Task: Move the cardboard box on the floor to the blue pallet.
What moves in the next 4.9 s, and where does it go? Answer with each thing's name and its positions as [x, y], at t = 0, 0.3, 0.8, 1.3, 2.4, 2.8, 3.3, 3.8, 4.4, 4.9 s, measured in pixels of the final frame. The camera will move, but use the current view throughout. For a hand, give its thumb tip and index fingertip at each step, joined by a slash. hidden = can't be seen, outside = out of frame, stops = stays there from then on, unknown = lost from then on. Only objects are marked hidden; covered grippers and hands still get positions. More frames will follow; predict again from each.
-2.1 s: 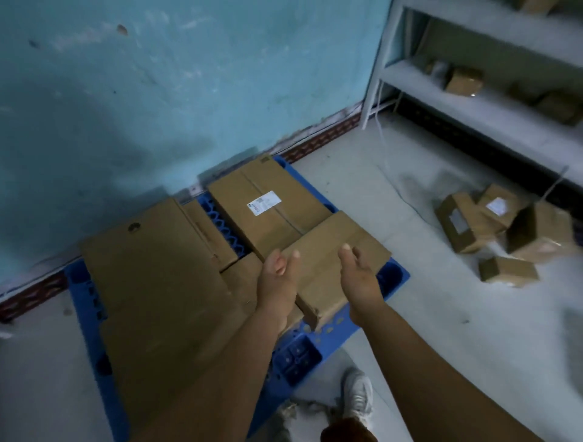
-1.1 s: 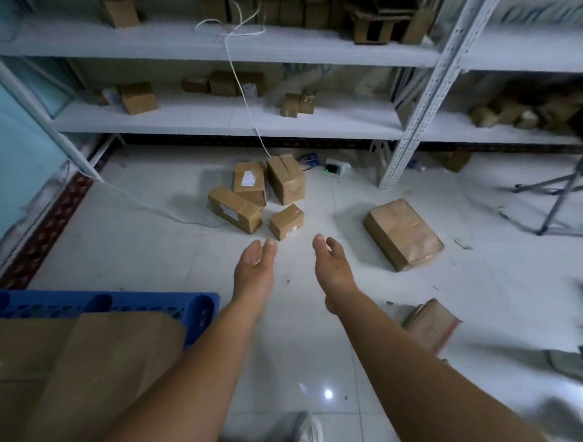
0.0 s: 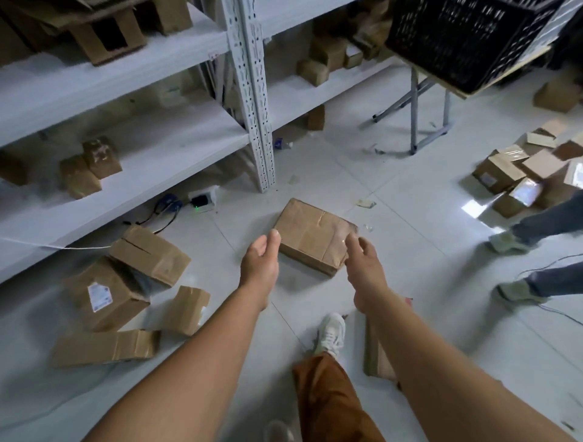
large worn taped cardboard box: [314, 235] [314, 235] [314, 235] [314, 236] [311, 218] [299, 200] [250, 215] [155, 305] outside outside
left hand: [273, 230]/[265, 232] [290, 181]/[281, 190] [296, 182]/[286, 187] [295, 208]/[282, 205] [283, 199]/[264, 196] [262, 185]/[239, 188] [201, 216]/[171, 232] [61, 369]/[23, 405] outside outside
right hand: [352, 235]/[357, 236] [363, 187]/[365, 197] [355, 190]/[363, 200] [337, 229]/[352, 235] [335, 209]/[351, 208] [326, 182]/[343, 177] [275, 179]/[295, 170] [173, 262]/[197, 225] outside/[25, 391] outside

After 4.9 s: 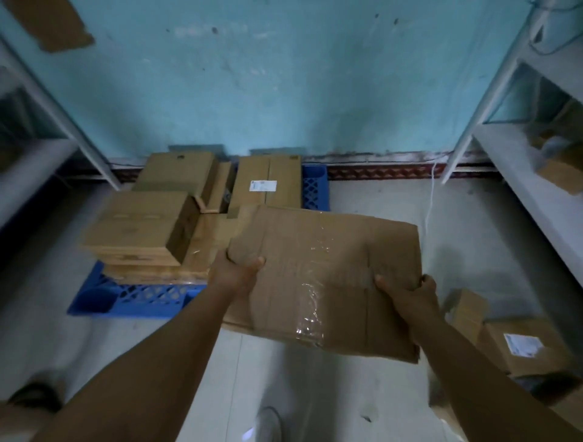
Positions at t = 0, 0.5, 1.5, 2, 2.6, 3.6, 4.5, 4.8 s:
large worn taped cardboard box: [323, 278] [269, 257] [253, 244] [255, 256] [252, 249] [247, 248] [224, 236] [224, 236]
left hand: [268, 256]/[238, 251] [180, 233]/[156, 236] [187, 204]/[167, 211] [191, 218]/[173, 218] [189, 213]/[172, 212] [194, 214]/[173, 211] [247, 183]/[233, 185] [288, 177]/[283, 188]
right hand: [374, 275]/[416, 272] [276, 225]/[318, 219] [254, 195]/[283, 192] [242, 211]/[270, 214] [243, 208]/[267, 210] [244, 211]/[267, 209] [287, 181]/[304, 191] [326, 187]/[340, 201]

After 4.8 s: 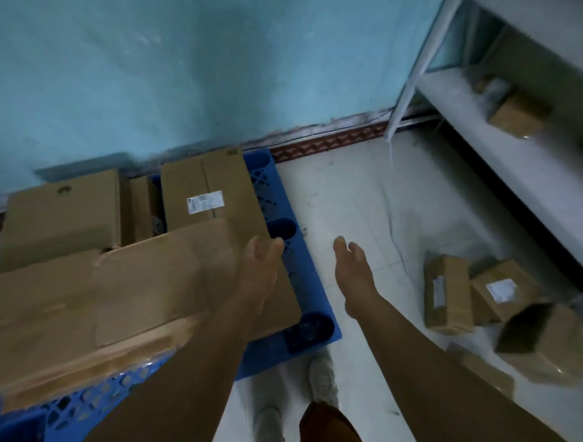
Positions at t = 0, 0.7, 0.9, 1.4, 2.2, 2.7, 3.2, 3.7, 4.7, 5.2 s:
flat cardboard box with shipping label: [448, 293] [448, 293] [448, 293] [448, 293] [448, 293] [450, 295] [464, 278] [469, 224] [335, 95] [280, 88]
left hand: [282, 234]/[268, 240] [512, 316]/[472, 290] [548, 321]/[505, 300] [535, 279]/[500, 265] [474, 259]/[457, 248] [454, 265]/[441, 257] [464, 240]/[443, 237] [456, 190]/[430, 185] [306, 93]/[282, 102] [258, 96]/[235, 112]
right hand: [342, 235]/[354, 239] outside outside outside [491, 314]/[494, 329] [455, 316]/[451, 326] [502, 302]/[486, 311] [514, 231]/[515, 232] [370, 69]/[370, 64] [297, 59]/[288, 57]

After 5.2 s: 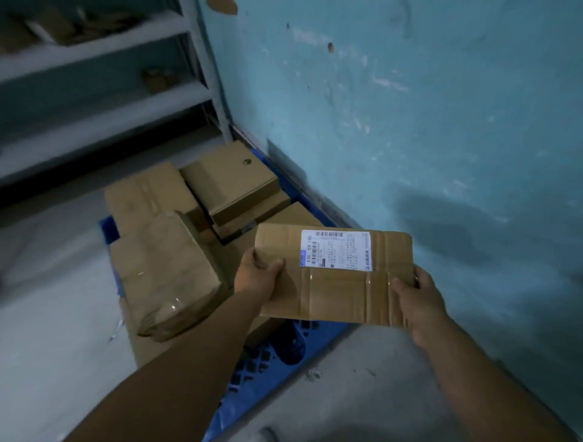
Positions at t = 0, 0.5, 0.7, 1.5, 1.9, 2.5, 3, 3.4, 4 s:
flat cardboard box with shipping label: [333, 275] [273, 219] [258, 210] [260, 225] [251, 232] [246, 232] [225, 236] [224, 234] [217, 226]
left hand: [280, 258]/[255, 245] [236, 224]/[211, 220] [226, 216]/[197, 215] [242, 238]/[210, 238] [251, 250]/[225, 249] [254, 249]/[224, 244] [258, 251]/[223, 243] [249, 245]/[220, 243] [214, 248]/[206, 255]
right hand: [395, 277]/[403, 263] [315, 209]/[322, 203] [297, 202]/[302, 192] [285, 217]/[288, 204] [271, 216]/[271, 201] [257, 233]/[267, 216] [237, 230]/[238, 216] [236, 230]/[240, 216] [233, 220]/[235, 221]

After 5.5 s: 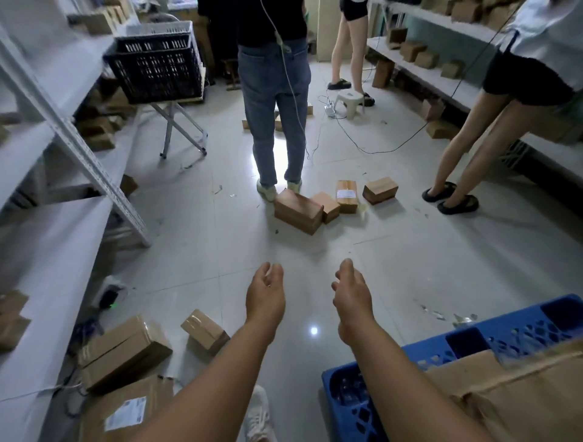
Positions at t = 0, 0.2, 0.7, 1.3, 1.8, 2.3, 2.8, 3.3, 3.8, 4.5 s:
small cardboard box with center seam: [123, 353] [123, 353] [123, 353] [123, 353] [123, 353] [124, 351] [136, 321] [171, 270] [211, 246] [324, 280]
left hand: [275, 262]/[268, 260] [260, 222]/[257, 224] [199, 218]/[198, 226] [156, 291]/[149, 302] [113, 337]/[98, 351] [110, 349]/[85, 359] [117, 325]/[88, 341] [143, 268]/[123, 280] [187, 238]/[166, 245] [305, 261]/[284, 253]
right hand: [348, 261]/[343, 265] [327, 222]/[325, 229] [250, 204]/[253, 216] [196, 253]/[198, 261] [146, 308]/[154, 305] [138, 336]/[142, 323] [150, 305]/[151, 293] [186, 254]/[190, 243] [231, 232]/[241, 221] [360, 286]/[373, 276]

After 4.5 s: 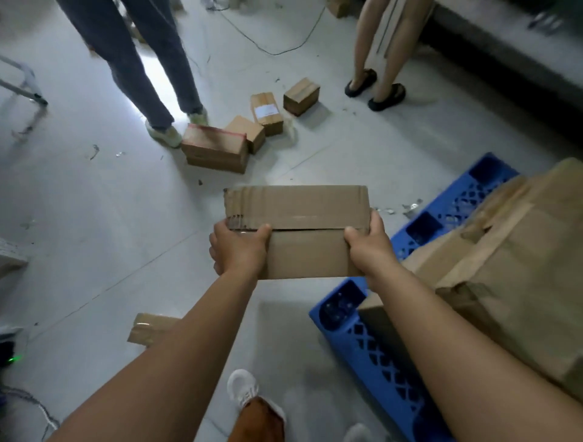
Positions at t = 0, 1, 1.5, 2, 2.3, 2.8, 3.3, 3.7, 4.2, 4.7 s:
small cardboard box with center seam: [297, 231] outside outside outside outside outside outside outside outside outside
left hand: [267, 219]/[231, 218] outside outside outside outside outside outside outside outside outside
right hand: [351, 226]/[360, 206] outside outside outside outside outside outside outside outside outside

